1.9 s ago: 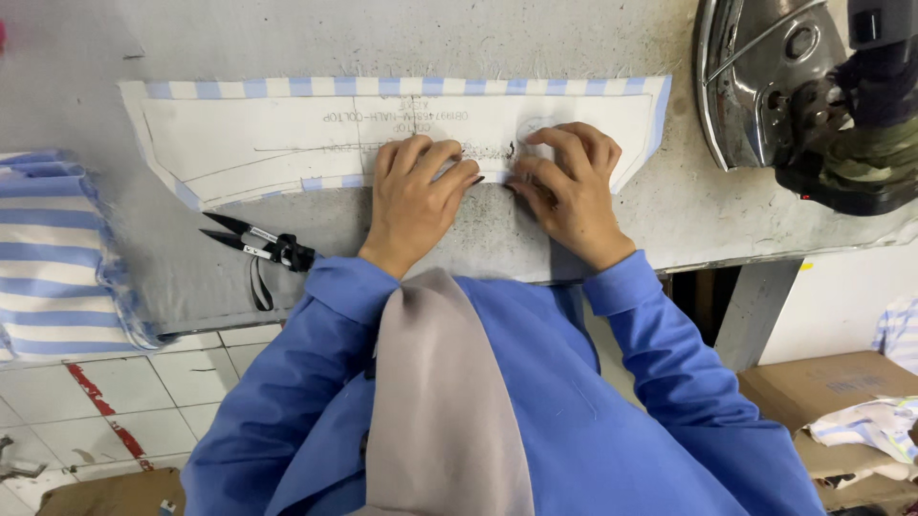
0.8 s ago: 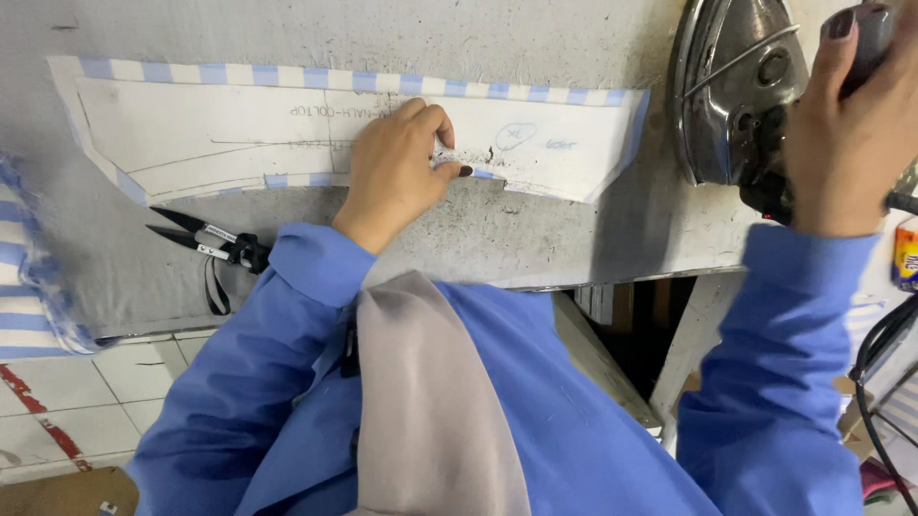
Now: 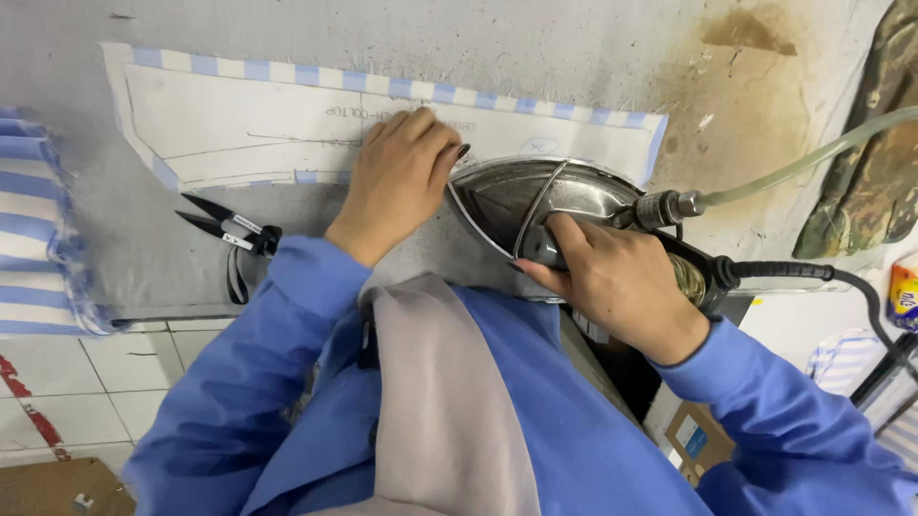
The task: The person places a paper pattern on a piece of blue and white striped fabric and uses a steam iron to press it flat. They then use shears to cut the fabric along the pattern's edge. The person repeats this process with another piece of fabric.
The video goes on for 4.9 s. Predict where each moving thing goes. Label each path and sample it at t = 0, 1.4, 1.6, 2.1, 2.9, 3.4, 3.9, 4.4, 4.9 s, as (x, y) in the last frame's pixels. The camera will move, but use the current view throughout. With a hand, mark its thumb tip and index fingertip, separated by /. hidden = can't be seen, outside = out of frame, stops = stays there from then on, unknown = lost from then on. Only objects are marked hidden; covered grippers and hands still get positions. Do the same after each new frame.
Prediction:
steel steam iron: (574, 222) (523, 221) (515, 215) (591, 215) (479, 209) (509, 234) (449, 194) (508, 195) (438, 195)
white paper collar pattern: (380, 129) (335, 160) (337, 155) (351, 152) (328, 167) (333, 160) (284, 165) (311, 158) (281, 164)
striped fabric collar piece with folded edge: (384, 87) (394, 85) (396, 79) (406, 77) stops
left hand: (452, 159)/(449, 160) (381, 189)/(372, 171) (375, 176)/(374, 177) (375, 171)/(363, 159) (339, 171)/(335, 176) (347, 167)/(323, 156) (322, 188)/(306, 179) (326, 169)/(309, 159) (293, 174)/(292, 160)
right hand: (526, 263)/(556, 231) (473, 261)/(512, 228) (470, 253)/(515, 222) (575, 247)/(598, 222) (438, 248)/(465, 205) (466, 291)/(482, 247) (398, 236)/(434, 200) (468, 228)/(496, 189) (378, 239)/(416, 205)

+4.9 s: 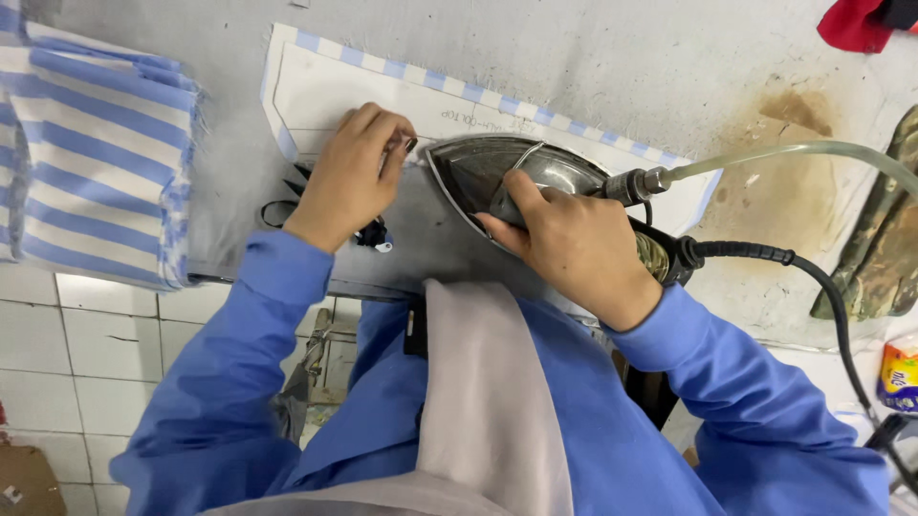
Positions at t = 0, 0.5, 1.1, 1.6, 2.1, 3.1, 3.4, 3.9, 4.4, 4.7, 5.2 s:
steel steam iron: (534, 193) (539, 194) (538, 218) (476, 162) (509, 159) (808, 205) stops
white paper collar pattern: (480, 120) (481, 122) (474, 133) (415, 96) (415, 96) (415, 96) (574, 129) (623, 26) (437, 309) (444, 278) (421, 266)
left hand: (404, 155)/(408, 143) (399, 154)/(397, 155) (404, 149)/(388, 134) (296, 124)/(299, 101) (316, 132)/(331, 111) (360, 134)/(345, 93) (355, 142)/(305, 98) (339, 158)/(296, 106) (307, 164)/(260, 127) (26, 185)/(0, 153) (16, 46)/(1, 22)
right hand: (484, 220)/(524, 195) (498, 217)/(536, 194) (494, 258)/(531, 235) (406, 185)/(450, 158) (450, 171)/(496, 152) (881, 130)/outside (564, 146)/(578, 110) (626, 92)/(633, 93) (528, 257)/(496, 208) (490, 260)/(478, 220) (468, 248)/(454, 224)

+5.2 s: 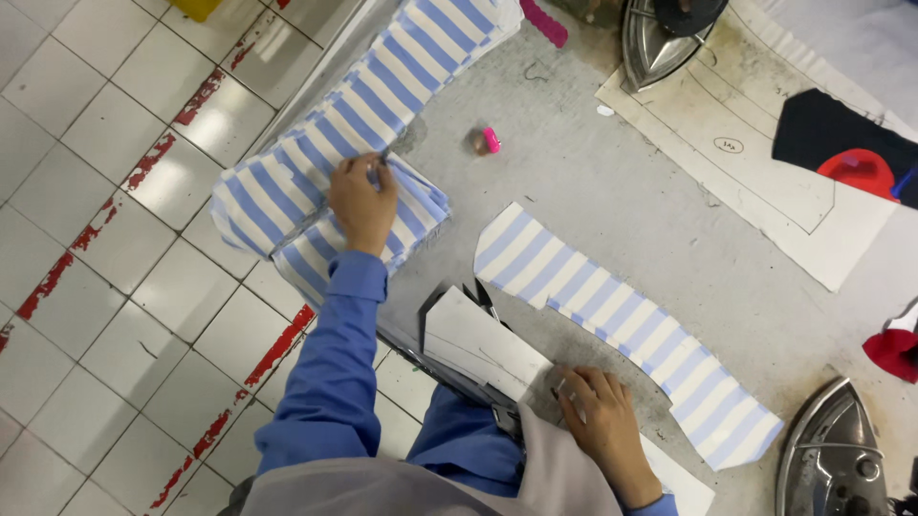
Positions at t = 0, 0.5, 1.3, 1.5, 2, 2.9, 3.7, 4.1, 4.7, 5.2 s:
blue and white striped fabric piece: (359, 122) (354, 118) (353, 120) (355, 124) (369, 128) (447, 96) (369, 63) (545, 204) (588, 281) (641, 301)
blue and white striped fabric piece: hidden hidden hidden hidden hidden hidden (453, 117) (404, 143) stops
left hand: (378, 167)/(377, 154) (333, 138)/(324, 126) (336, 125)/(322, 116) (338, 118)/(313, 107) (376, 131)/(351, 125) (421, 89)/(424, 31) (278, 81)/outside (507, 270)/(457, 169) (527, 282)/(508, 237) (592, 325)/(564, 255)
right hand: (563, 396)/(560, 372) (565, 392)/(561, 373) (480, 309)/(475, 292) (448, 311)/(443, 291) (492, 316)/(480, 309) (451, 176)/(490, 120) (369, 263)/(342, 225) (673, 269)/(663, 272) (724, 373)/(716, 349) (695, 369)/(668, 326)

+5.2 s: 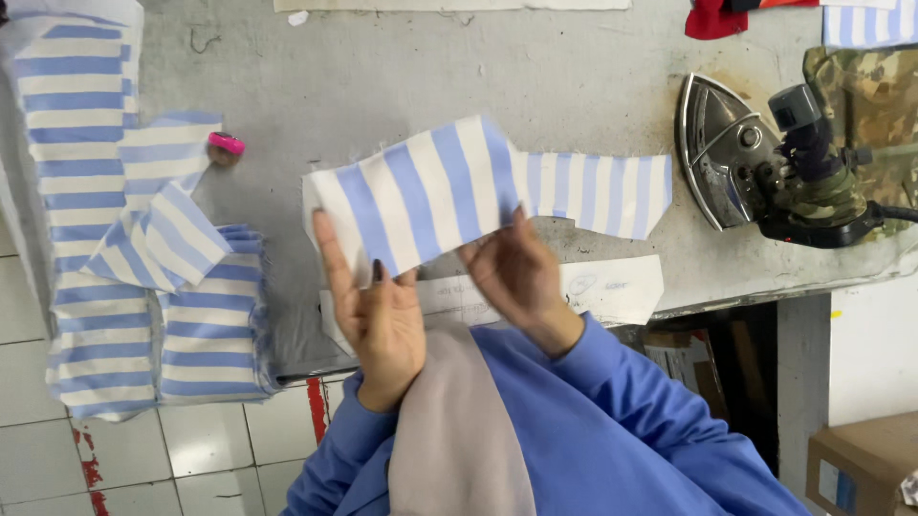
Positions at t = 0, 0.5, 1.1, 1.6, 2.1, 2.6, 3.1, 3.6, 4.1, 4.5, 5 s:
striped fabric collar piece with folded edge: (574, 186) (574, 186) (574, 186) (455, 180) (125, 349) outside hidden hidden hidden hidden hidden
blue and white striped fabric piece: (423, 193) (457, 196) (435, 195) (472, 193) (341, 264) (204, 359) (203, 321) stops
blue and white striped fabric piece: (158, 208) (158, 208) (158, 208) (158, 208) (158, 208) (158, 208) (158, 208) (121, 200) outside (150, 321) (426, 259)
small pink tape dispenser: (225, 146) (225, 146) (225, 146) (225, 146) (225, 146) (225, 146) (236, 136) (218, 139) (193, 117) (172, 98) (172, 98)
left hand: (386, 260)/(324, 215) (348, 208)/(314, 193) (294, 209)/(257, 208) (342, 227)/(318, 207) (376, 384)/(300, 281) (238, 407)/(216, 386) (125, 306)/(123, 309) (61, 225)/(58, 221) outside outside (218, 328)/(207, 292)
right hand: (524, 203)/(479, 185) (666, 195)/(677, 172) (569, 189)/(576, 186) (619, 187)/(621, 169) (417, 310)/(442, 285) (224, 378)/(196, 375) (241, 153)/(222, 127) (213, 149)/(201, 129) (7, 186)/outside (335, 256)/(318, 245) (530, 209)/(523, 207)

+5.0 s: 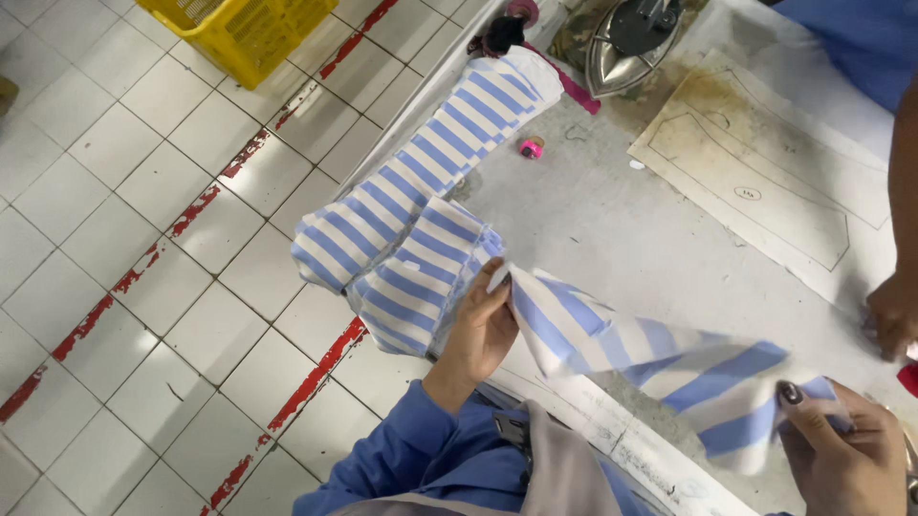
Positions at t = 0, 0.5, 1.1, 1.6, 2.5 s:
blue and white striped fabric piece: (667, 365) (675, 357) (623, 342) (669, 353) (716, 383)
left hand: (509, 290)/(504, 264) (545, 302)/(542, 274) (535, 272)/(521, 253) (550, 298)/(556, 270) (598, 305)/(595, 289)
right hand: (783, 396)/(774, 391) (843, 438)/(852, 447) (750, 444)/(755, 458) (661, 390)/(696, 362) (849, 460)/(841, 439)

